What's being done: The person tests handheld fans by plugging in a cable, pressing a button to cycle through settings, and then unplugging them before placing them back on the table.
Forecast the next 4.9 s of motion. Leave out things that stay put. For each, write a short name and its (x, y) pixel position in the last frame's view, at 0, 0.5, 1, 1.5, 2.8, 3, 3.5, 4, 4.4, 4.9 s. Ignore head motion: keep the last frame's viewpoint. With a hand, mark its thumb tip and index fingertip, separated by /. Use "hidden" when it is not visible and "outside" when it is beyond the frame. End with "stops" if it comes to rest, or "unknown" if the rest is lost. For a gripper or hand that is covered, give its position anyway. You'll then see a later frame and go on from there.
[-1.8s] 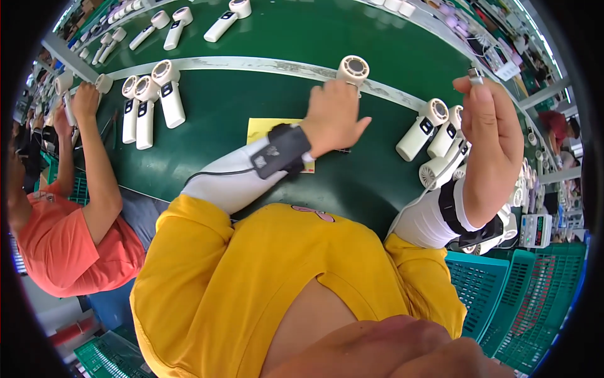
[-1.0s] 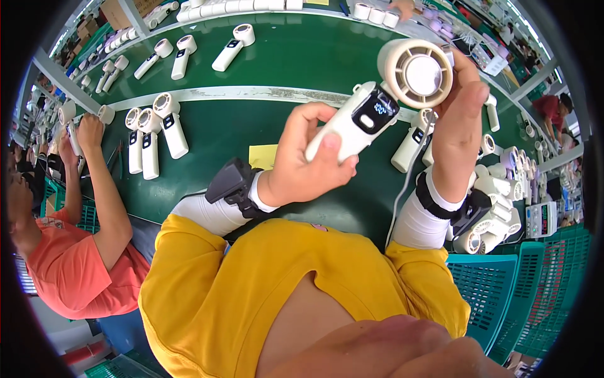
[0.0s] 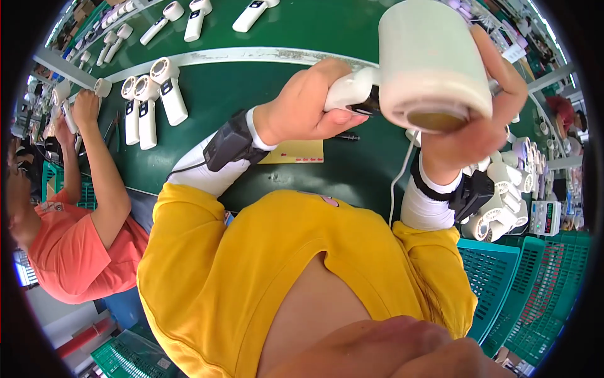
white charging cable: (400, 175) (401, 185) (412, 174) (413, 183) (419, 193) (469, 51) (496, 169) (547, 119) (520, 100) (450, 151)
white handheld fan: (396, 90) (410, 96) (132, 293) (343, 62) (244, 8) (134, 311) (377, 23) stops
white handheld fan: (253, 11) (253, 11) (253, 11) (253, 11) (253, 11) (253, 11) (253, 11) (345, 7) outside (358, 44)
left hand: (360, 119)/(355, 75) (375, 127)/(387, 81) (113, 339)/(45, 205) (313, 47)/(347, 36) (259, 45)/outside (35, 205)/(32, 100) (384, 35)/(381, 35) (341, 16)/(338, 14) (345, 32)/(351, 9) (346, 86)/(363, 39)
right hand: (492, 112)/(473, 35) (494, 76)/(479, 43) (440, 68)/(425, 45) (411, 84)/(399, 95) (450, 70)/(433, 79) (490, 66)/(467, 66) (559, 133)/(537, 114) (556, 131)/(531, 114) (532, 111)/(506, 99) (503, 77)/(480, 68)

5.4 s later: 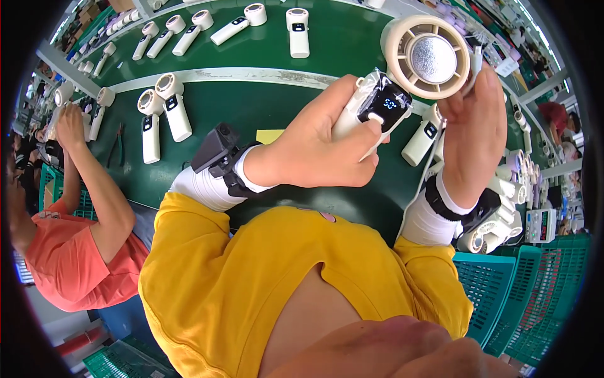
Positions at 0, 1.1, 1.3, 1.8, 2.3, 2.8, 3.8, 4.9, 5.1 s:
white charging cable: (429, 165) (396, 187) (392, 198) (411, 185) (405, 214) (409, 207) (403, 198) (485, 185) (475, 165)
white handheld fan: (392, 99) (408, 119) (402, 128) (149, 148) (334, 98) (415, 167) (370, 102) (356, 34) (365, 48)
left hand: (370, 126)/(381, 96) (378, 149)/(374, 117) (373, 163)/(387, 126) (219, 255)/(281, 142) (292, 110)/(319, 61) (348, 128)/(371, 77) (351, 125)/(359, 37) (350, 51)/(349, 46) (367, 63)/(360, 57)
right hand: (484, 74)/(460, 62) (462, 107)/(456, 66) (456, 89)/(438, 66) (445, 81)/(427, 67) (402, 115)/(392, 118) (399, 133)/(391, 140) (388, 105)/(379, 116) (532, 120)/(514, 110) (503, 96)/(487, 95)

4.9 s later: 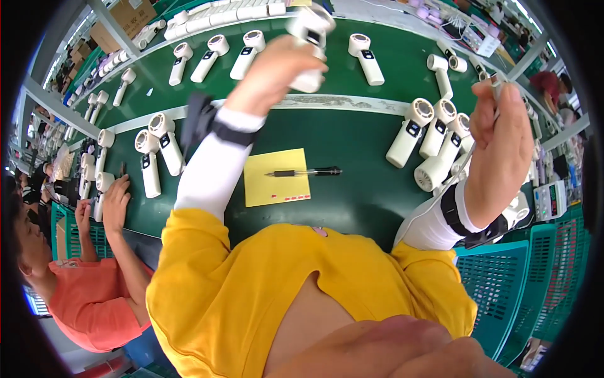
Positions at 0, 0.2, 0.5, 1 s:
white charging cable: (462, 168) (453, 150) (438, 172) hidden
white handheld fan: (310, 47) (341, 57) (348, 60) (348, 60)
white handheld fan: (249, 50) (249, 50) (316, 40) (312, 41)
white handheld fan: (365, 59) (365, 59) (365, 59) (384, 57)
left hand: (318, 63)/(319, 59) (349, 72)/(342, 67) (326, 50)/(321, 45) (320, 67)/(315, 64)
right hand: (500, 87)/(480, 83) (469, 72)/(455, 77) (473, 35)/(459, 39) (379, 65)/(393, 68)

